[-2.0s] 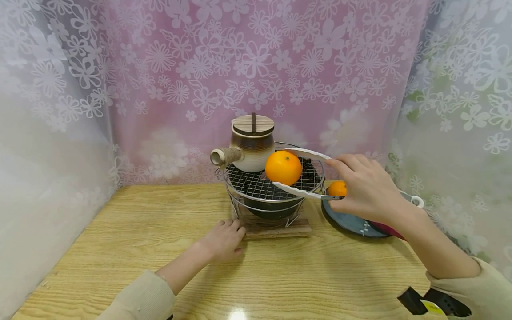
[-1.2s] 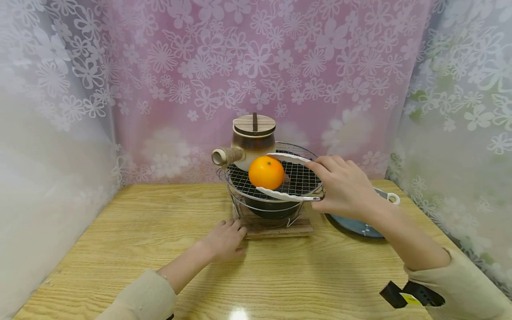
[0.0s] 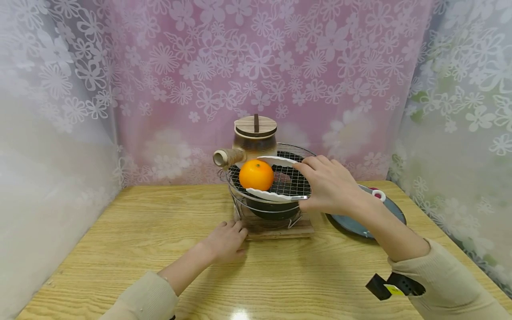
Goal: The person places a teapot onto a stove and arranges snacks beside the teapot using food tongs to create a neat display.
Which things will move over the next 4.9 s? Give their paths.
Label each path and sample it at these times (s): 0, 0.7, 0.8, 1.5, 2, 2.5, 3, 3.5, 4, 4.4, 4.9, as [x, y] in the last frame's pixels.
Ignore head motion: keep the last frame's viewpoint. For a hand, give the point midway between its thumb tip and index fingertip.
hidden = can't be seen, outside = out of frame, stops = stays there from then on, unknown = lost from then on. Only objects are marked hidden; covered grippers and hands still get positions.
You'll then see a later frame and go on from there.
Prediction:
metal tongs with white tips: [298, 197] [298, 197] [298, 197] [300, 204] [315, 193] [337, 190] [357, 188] [364, 190] [370, 199] [370, 203] [364, 207]
right hand: [302, 183] [303, 183] [303, 183] [306, 186] [322, 178] [345, 175] [366, 176] [376, 181] [382, 193] [383, 198] [377, 205]

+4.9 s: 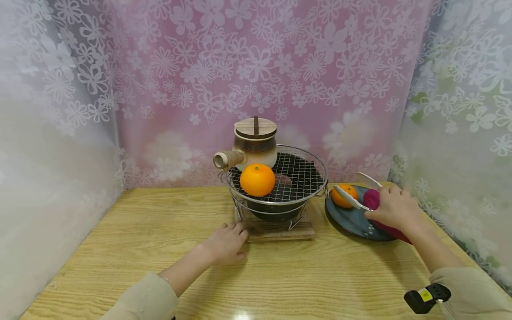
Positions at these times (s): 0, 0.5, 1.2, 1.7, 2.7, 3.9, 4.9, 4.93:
metal tongs with white tips: [365, 208] [362, 212] [358, 219] [358, 220] [363, 213] [373, 207] [372, 200] [372, 200]
orange: [345, 196] [345, 196] [345, 196] [344, 195] [348, 189] [352, 182] [347, 171] [347, 171]
right hand: [378, 206] [376, 211] [371, 215] [371, 214] [375, 210] [385, 204] [385, 194] [385, 194]

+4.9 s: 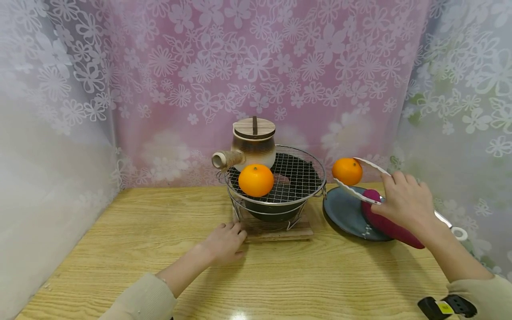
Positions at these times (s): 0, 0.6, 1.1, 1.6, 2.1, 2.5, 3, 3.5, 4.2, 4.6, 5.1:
metal tongs with white tips: [370, 201] [373, 197] [373, 195] [375, 196] [374, 195] [372, 195] [368, 197] [362, 201] [355, 206] [351, 209] [349, 209]
orange: [347, 172] [349, 168] [348, 165] [346, 164] [343, 162] [338, 161] [331, 162] [322, 166] [311, 172] [306, 177] [303, 179]
right hand: [383, 195] [385, 192] [385, 190] [386, 189] [386, 187] [382, 184] [376, 184] [371, 183] [361, 189] [357, 192] [354, 191]

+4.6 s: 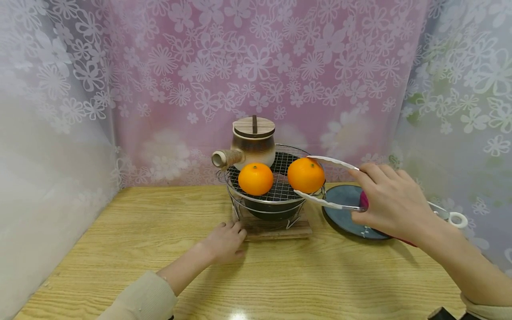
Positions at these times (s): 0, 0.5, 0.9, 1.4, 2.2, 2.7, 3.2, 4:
metal tongs with white tips: [350, 208] [348, 208] [346, 207] [345, 206] [339, 203] [337, 202] [336, 203] [340, 207]
orange: [306, 176] [303, 178] [301, 178] [300, 178] [294, 178] stops
right hand: [356, 190] [353, 189] [353, 188] [351, 188] [344, 184] [342, 185] [341, 187] [346, 192]

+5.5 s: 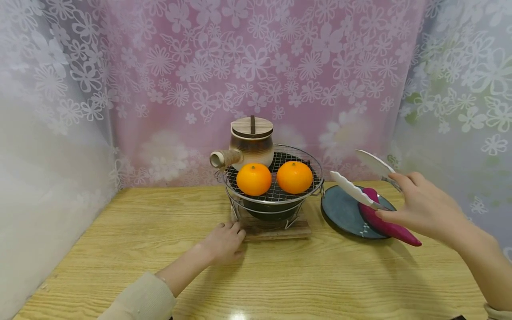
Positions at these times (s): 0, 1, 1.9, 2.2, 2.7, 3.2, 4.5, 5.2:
metal tongs with white tips: [378, 206] [392, 222] [395, 238] [397, 241] [398, 243] [399, 243] [398, 240] [396, 232]
purple sweet potato: [385, 224] [385, 224] [385, 224] [385, 224] [387, 220] [386, 218] [385, 214] [378, 204]
right hand: [384, 195] [400, 213] [404, 231] [407, 236] [407, 240] [408, 241] [407, 237] [403, 230]

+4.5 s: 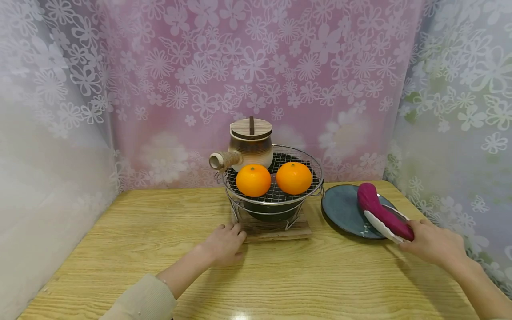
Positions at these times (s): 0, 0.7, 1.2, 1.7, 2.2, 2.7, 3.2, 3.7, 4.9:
metal tongs with white tips: [399, 240] [396, 232] [391, 226] [387, 219] [384, 215] [381, 212] [375, 204] [369, 195] [353, 180]
purple sweet potato: [382, 213] [378, 204] [375, 199] [369, 192] [366, 188] [361, 183] [355, 178] [349, 170] [332, 157]
right hand: [407, 237] [403, 230] [399, 225] [395, 217] [392, 214] [389, 210] [380, 202] [375, 195] [359, 176]

